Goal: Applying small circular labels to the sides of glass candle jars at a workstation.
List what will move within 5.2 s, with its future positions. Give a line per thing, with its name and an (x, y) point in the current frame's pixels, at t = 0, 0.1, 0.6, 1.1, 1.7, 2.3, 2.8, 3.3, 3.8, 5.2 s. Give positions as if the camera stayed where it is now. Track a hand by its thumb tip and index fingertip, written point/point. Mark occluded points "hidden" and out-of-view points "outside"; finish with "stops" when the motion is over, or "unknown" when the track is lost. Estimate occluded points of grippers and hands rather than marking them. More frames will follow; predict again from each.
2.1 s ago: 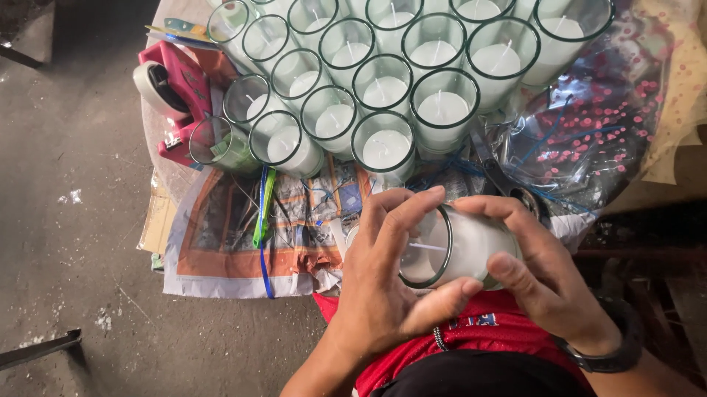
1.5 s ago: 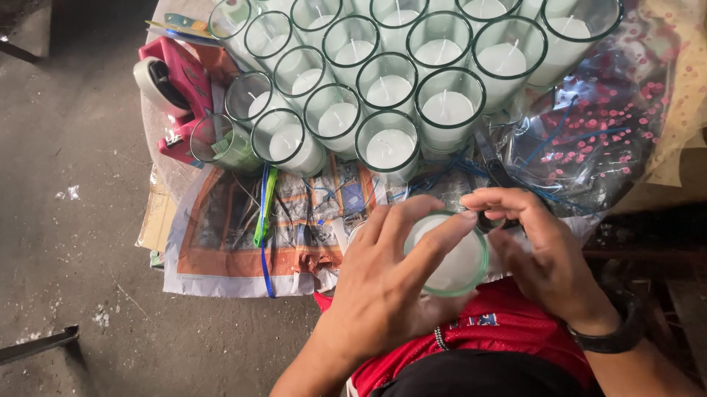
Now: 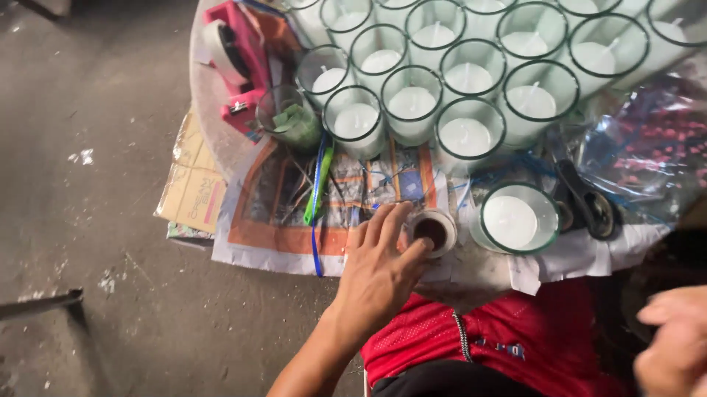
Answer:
roll of round stickers: (430, 233) (432, 238) (518, 324) (563, 343) (566, 369) (567, 380) (588, 387) outside outside (422, 234)
small round orange sticker: hidden hidden hidden (548, 354) (551, 372) (557, 364) (563, 356) (581, 383) hidden hidden
left hand: (423, 261)/(426, 245) (424, 256)/(429, 248) (474, 325)/(471, 291) (390, 196)/(380, 193) outside/(535, 327) outside (538, 358)/(516, 312) outside outside (395, 284)/(407, 279)
right hand: (634, 336)/(627, 317) (596, 342)/(587, 327) (515, 362)/(515, 327) (573, 381)/(566, 359) outside/(558, 367) outside outside/(580, 378) outside outside (407, 260)/(424, 244)

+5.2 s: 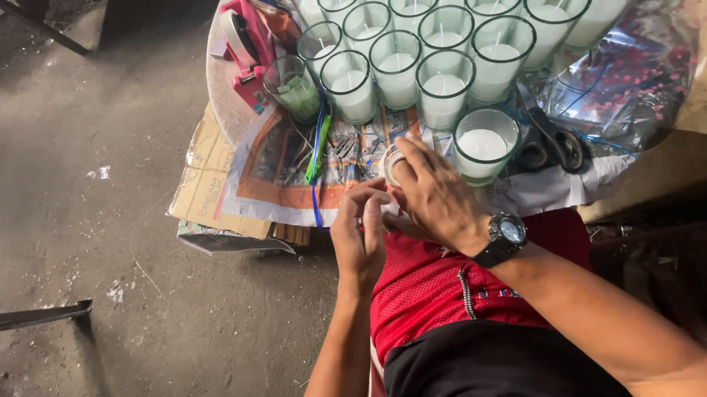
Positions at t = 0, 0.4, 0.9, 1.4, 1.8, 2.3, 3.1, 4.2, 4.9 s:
glass jar with white candle: (483, 146) (483, 146) (483, 146) (483, 146) (483, 146) (483, 146) (483, 146) (546, 157) (509, 210)
small round orange sticker: hidden hidden (506, 271) (518, 229) (511, 241) (512, 241) (497, 227) (450, 198) (513, 206)
left hand: (372, 198)/(385, 199) (368, 217)/(378, 213) (503, 276)/(481, 249) (491, 239)/(492, 233) (506, 244)/(497, 246) (511, 244)/(503, 238) (494, 227)/(487, 230) (436, 200)/(434, 204) (506, 200)/(500, 206)
right hand: (386, 191)/(401, 177) (412, 226)/(405, 194) (515, 253)/(514, 276) (549, 225)/(524, 230) (531, 243)/(518, 226) (526, 248)/(523, 249) (506, 231)/(504, 229) (561, 171)/(528, 113) (549, 188)/(509, 159)

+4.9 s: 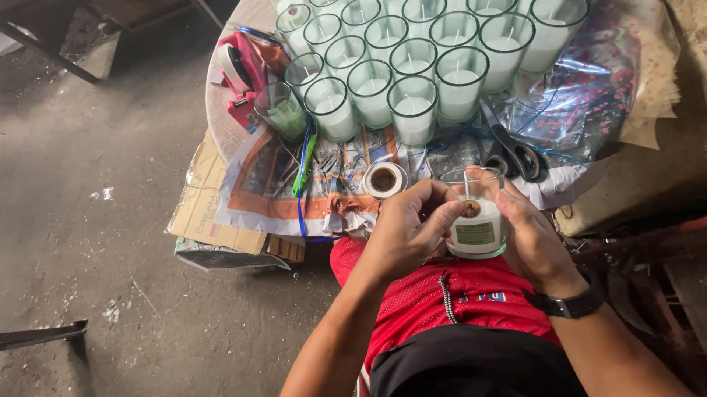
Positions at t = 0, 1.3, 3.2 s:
glass jar with white candle: (474, 215) (476, 212) outside
small round orange sticker: (470, 208) (479, 211) outside
left hand: (462, 203)/(460, 209) (453, 208)/(437, 205) outside
right hand: (508, 194)/(476, 169) (479, 212)/(476, 164) (665, 120)/(659, 117)

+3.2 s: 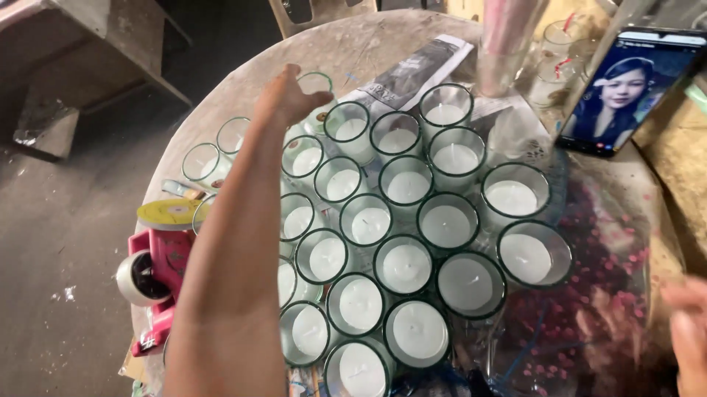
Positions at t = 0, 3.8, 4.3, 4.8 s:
glass jar with white candle: (315, 97) (277, 147) (277, 147) hidden
small round orange sticker: (323, 117) (287, 159) (287, 159) hidden
left hand: (331, 97)/(295, 66) outside outside outside

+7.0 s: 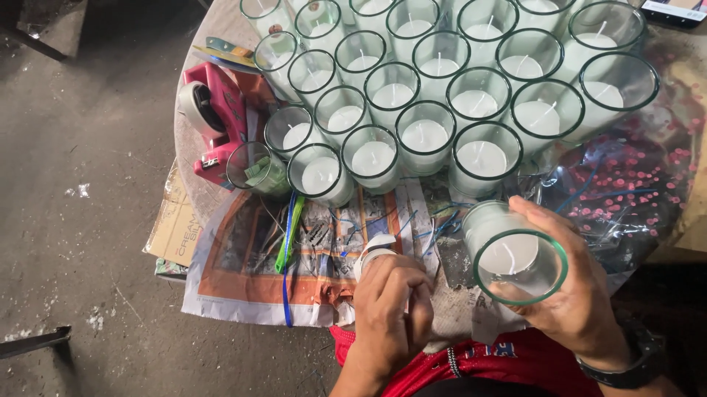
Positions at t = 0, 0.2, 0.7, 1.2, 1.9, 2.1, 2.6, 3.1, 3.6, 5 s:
glass jar with white candle: (511, 256) (504, 266) (489, 266) (490, 271) (489, 258) stops
left hand: (420, 283)/(427, 289) (440, 296)/(436, 303) (486, 309)/(458, 245) (509, 318)/(476, 244) (489, 297)/(444, 231) (426, 257)/(420, 229) (435, 220)/(435, 204) (424, 215)/(434, 211) (408, 220)/(438, 182) (365, 227)/(436, 170)
right hand: (491, 288)/(533, 216) (486, 302)/(516, 224) (474, 305)/(497, 223) (476, 307)/(504, 230) (473, 309)/(503, 223) (469, 292)/(500, 220) (467, 287)/(502, 218) (472, 293)/(506, 221) (475, 292)/(504, 223) (472, 293)/(501, 223)

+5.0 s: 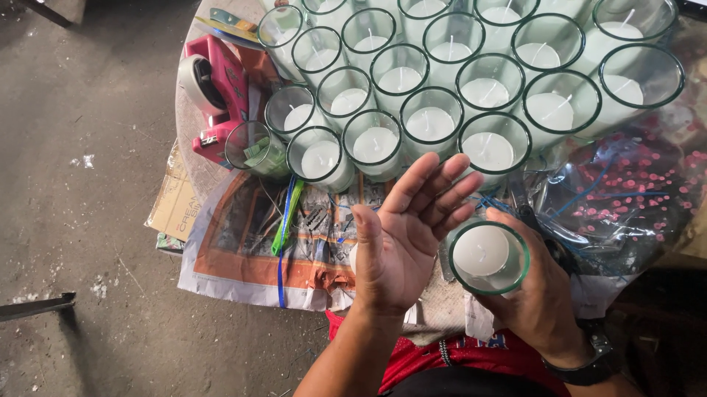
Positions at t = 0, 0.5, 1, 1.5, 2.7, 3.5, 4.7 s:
glass jar with white candle: (486, 254) (486, 254) (492, 237) (465, 249) (436, 254) (448, 253) (453, 243)
green rectangular label: hidden hidden hidden hidden hidden (373, 252) (444, 269)
left hand: (357, 213)/(435, 158) (353, 214)/(431, 164) (285, 282)/(316, 278) (283, 258)/(289, 254) (239, 164)/(231, 167) (341, 244)/(352, 247) (433, 295)/(413, 273)
right hand: (464, 285)/(499, 216) (464, 284)/(499, 215) (477, 278)/(514, 207) (465, 281)/(479, 209) (430, 294)/(461, 223) (465, 264)/(443, 214) (455, 268)/(471, 195)

